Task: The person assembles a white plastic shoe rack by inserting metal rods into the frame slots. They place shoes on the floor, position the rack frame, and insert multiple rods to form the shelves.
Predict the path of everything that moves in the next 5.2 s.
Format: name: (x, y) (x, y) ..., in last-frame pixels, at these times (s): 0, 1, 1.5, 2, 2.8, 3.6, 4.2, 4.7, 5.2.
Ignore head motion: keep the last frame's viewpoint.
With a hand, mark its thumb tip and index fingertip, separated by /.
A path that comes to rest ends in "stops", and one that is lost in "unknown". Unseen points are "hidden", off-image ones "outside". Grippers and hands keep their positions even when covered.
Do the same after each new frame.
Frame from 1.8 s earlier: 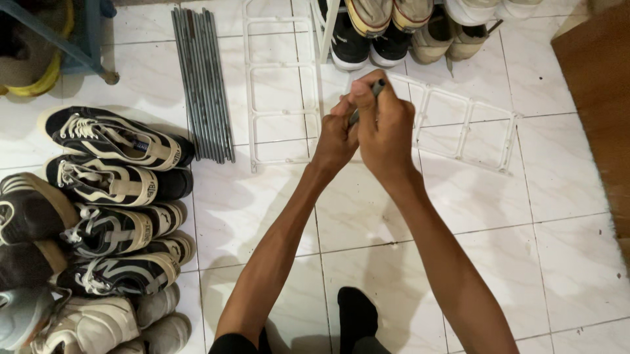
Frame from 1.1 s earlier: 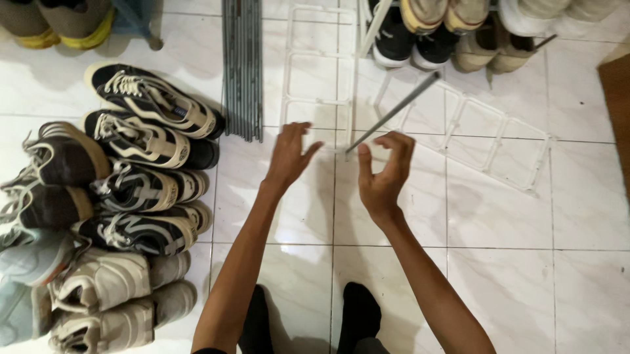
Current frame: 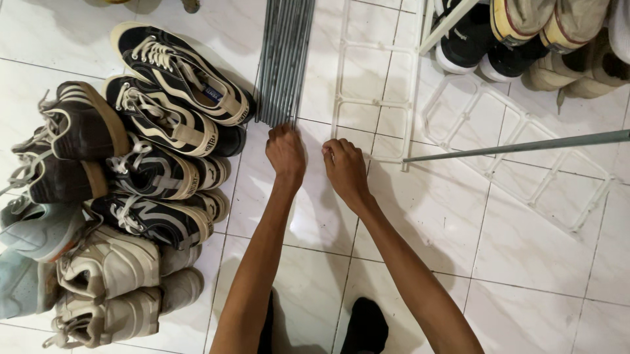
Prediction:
gray metal rod: hidden (399, 86) (462, 118) (454, 125) (421, 123) (422, 135) (422, 140) (424, 133) (432, 139)
left hand: (294, 131)/(290, 131) (343, 162)/(341, 157) (344, 173)/(351, 157) (342, 174)/(355, 158) (351, 170)/(358, 154) (390, 159)/(386, 155) (405, 158)/(400, 147) (404, 156)/(395, 157) (410, 159)/(400, 154)
right hand: (325, 150)/(326, 149) (351, 143)/(353, 145) (374, 155)/(376, 157) (372, 156)/(373, 155) (370, 155)/(374, 156) (447, 150)/(436, 138) (449, 147)/(444, 139) (437, 148)/(431, 135) (448, 149)/(448, 145)

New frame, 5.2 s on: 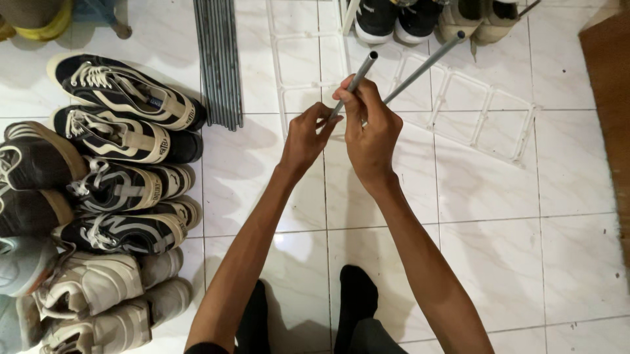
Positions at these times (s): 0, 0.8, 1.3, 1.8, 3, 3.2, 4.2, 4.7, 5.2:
gray metal rod: hidden hidden hidden hidden hidden hidden (272, 78) (296, 80) (306, 78)
left hand: (340, 118)/(330, 116) (343, 109)/(332, 112) (342, 111)/(333, 112) (340, 113)/(332, 112) (246, 132)/(239, 129) (244, 130)/(239, 129) (265, 152)/(267, 153) (276, 148)/(275, 143) (274, 146)/(278, 140)
right hand: (345, 90)/(345, 87) (348, 84)/(345, 81) (350, 86)/(351, 81) (342, 93)/(343, 91) (269, 154)/(287, 158) (260, 153)/(278, 154) (262, 123)/(272, 120) (276, 114)/(282, 112) (281, 122)/(287, 119)

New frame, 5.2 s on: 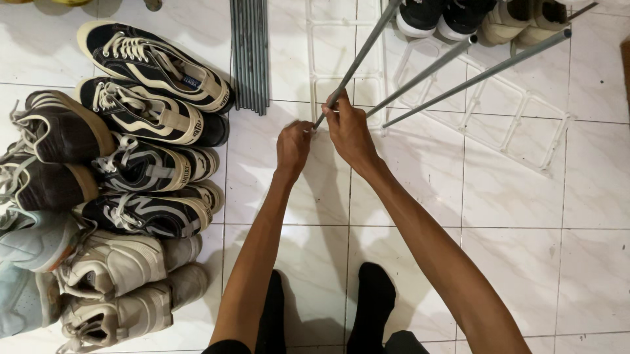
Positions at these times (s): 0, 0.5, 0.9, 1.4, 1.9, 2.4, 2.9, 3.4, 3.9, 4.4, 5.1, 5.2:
gray metal rod: (357, 62) (354, 65) (355, 66) (351, 77) (343, 91) (335, 81) (338, 77) (334, 85) (351, 80) (350, 82) (349, 88) (348, 88)
left hand: (307, 132)/(312, 126) (309, 129)/(311, 127) (310, 129)/(312, 127) (311, 128)/(312, 120) (315, 124)/(315, 117) (315, 123)/(313, 117) (320, 117)/(319, 109) (320, 121)/(321, 112) (337, 111)/(333, 103) stops
right hand: (324, 107)/(331, 105) (320, 112)/(326, 104) (319, 114)/(326, 107) (319, 117)/(323, 111) (314, 121)/(319, 118) (312, 114)/(316, 99) (323, 100)/(320, 98) (323, 107)/(326, 104) (351, 89)/(347, 65) (347, 92)/(353, 82) (352, 104)/(344, 80) (350, 102)/(345, 87)

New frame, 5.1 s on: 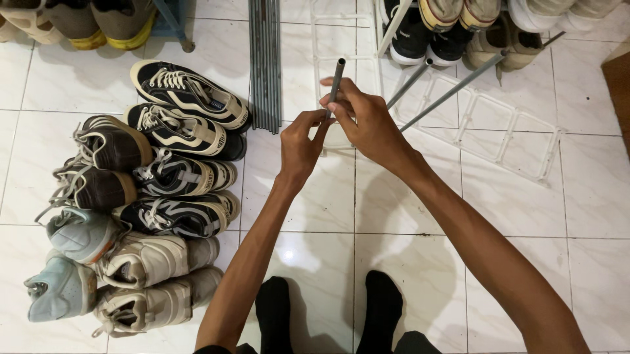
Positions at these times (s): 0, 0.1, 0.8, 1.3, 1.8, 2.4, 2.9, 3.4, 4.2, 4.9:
gray metal rod: hidden hidden hidden hidden hidden hidden (279, 70) (290, 61) (339, 52) (273, 79)
left hand: (330, 121)/(325, 113) (329, 121)/(324, 114) (330, 122)/(330, 111) (293, 119)/(291, 111) (281, 124)/(277, 121) (278, 127)/(275, 126) (279, 131)/(276, 132) (292, 122)/(292, 119) (314, 112)/(315, 101) (278, 145)/(278, 142)
right hand: (331, 104)/(325, 88) (329, 102)/(325, 93) (334, 102)/(336, 97) (330, 110)/(334, 102) (329, 128)/(333, 126) (331, 131)/(334, 129) (332, 130)/(334, 129) (336, 129)/(339, 126) (347, 97)/(342, 86) (318, 113)/(322, 108)

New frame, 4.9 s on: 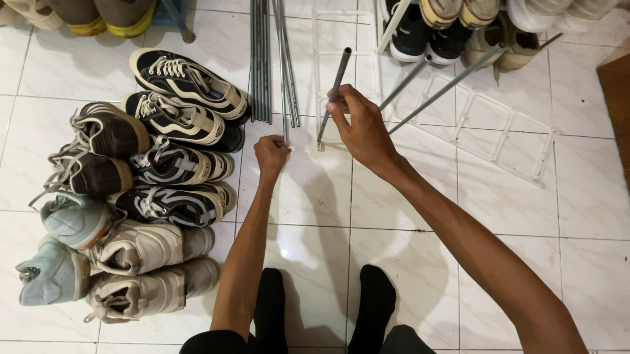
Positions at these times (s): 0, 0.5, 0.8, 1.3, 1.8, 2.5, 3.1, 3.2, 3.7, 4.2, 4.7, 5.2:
gray metal rod: (445, 90) (445, 90) (445, 90) (445, 90) (472, 101) (393, 152) (380, 160) (380, 159) (379, 161) (388, 159) (394, 150) (389, 147)
gray metal rod: (391, 97) (391, 97) (391, 97) (391, 97) (452, 97) (394, 147) (383, 154) (383, 151) (385, 154) (398, 155) (404, 146) (397, 142)
gray metal rod: (334, 95) (333, 90) (332, 90) (353, 85) (427, 97) (401, 133) (383, 138) (384, 139) (374, 147) (364, 151) (363, 152) (357, 144)
white plastic rack side frame: (348, 54) (348, 54) (348, 54) (348, 54) (333, 55) (301, 62) (303, 56) (305, 56) (309, 54) (321, 48) (334, 43) (330, 44)
white plastic rack side frame: (471, 121) (471, 121) (471, 121) (471, 121) (471, 121) (471, 121) (471, 121) (471, 121) (471, 121) (471, 121) (467, 128) (456, 141)
left hand: (284, 142)/(284, 139) (283, 140)/(283, 140) (281, 140)/(281, 142) (299, 126)/(297, 127) (312, 115)/(309, 118) (300, 101)/(294, 100) (295, 99)/(287, 98) (295, 98)/(288, 97) (364, 101)/(363, 93) (447, 156)/(438, 148) (458, 159)/(452, 153) (451, 156)/(450, 154)
right hand: (328, 105)/(332, 101) (322, 103)/(326, 96) (320, 101)/(323, 96) (336, 99)/(340, 89) (396, 102)/(403, 95) (424, 133)/(423, 134) (440, 132)/(447, 137) (434, 135)/(442, 137) (467, 138)/(469, 143) (486, 167)/(488, 166) (470, 164)/(474, 159) (481, 171)/(491, 161)

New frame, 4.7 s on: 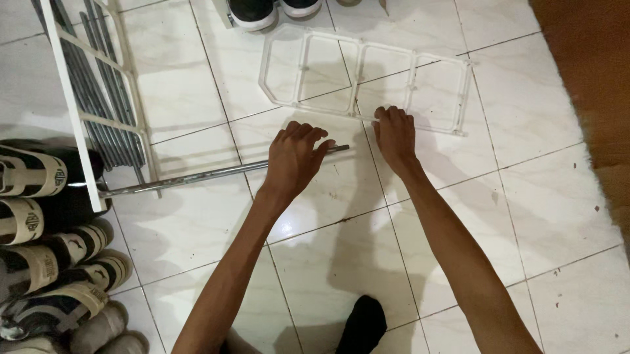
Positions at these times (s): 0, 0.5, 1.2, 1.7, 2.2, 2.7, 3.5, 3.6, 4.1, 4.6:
gray metal rod: (236, 171) (236, 174) (244, 189) (258, 194) (256, 219) (238, 236) (202, 268) (203, 265) (211, 249) (212, 247)
gray metal rod: (229, 172) (229, 174) (238, 190) (251, 197) (251, 224) (231, 247) (188, 281) (188, 280) (199, 263) (200, 259)
gray metal rod: (225, 171) (217, 163) (215, 160) (216, 161) (225, 169) (228, 173) (212, 190) (213, 190) (223, 192) (225, 191)
white plastic rack side frame: (91, 61) (95, 68) (95, 70) (104, 73) (107, 93) (93, 99) (75, 122) (78, 125) (90, 133) (90, 142)
white plastic rack side frame: (362, 79) (354, 100) (349, 113) (355, 114) (375, 98) (380, 86) (366, 82) (364, 83) (354, 88) (353, 93)
left hand: (330, 144)/(323, 138) (326, 141)/(324, 138) (321, 142)/(321, 136) (324, 146)/(323, 141) (331, 152)/(331, 149) (335, 164)/(338, 161) (324, 192)/(324, 189) (328, 192)/(327, 190) (336, 195)/(337, 192) (339, 192)/(339, 189)
right hand: (376, 124)/(378, 116) (389, 129)/(396, 113) (397, 135)/(410, 112) (417, 136)/(422, 126) (428, 136)/(438, 132) (400, 138)/(413, 136) (358, 108)/(375, 109) stops

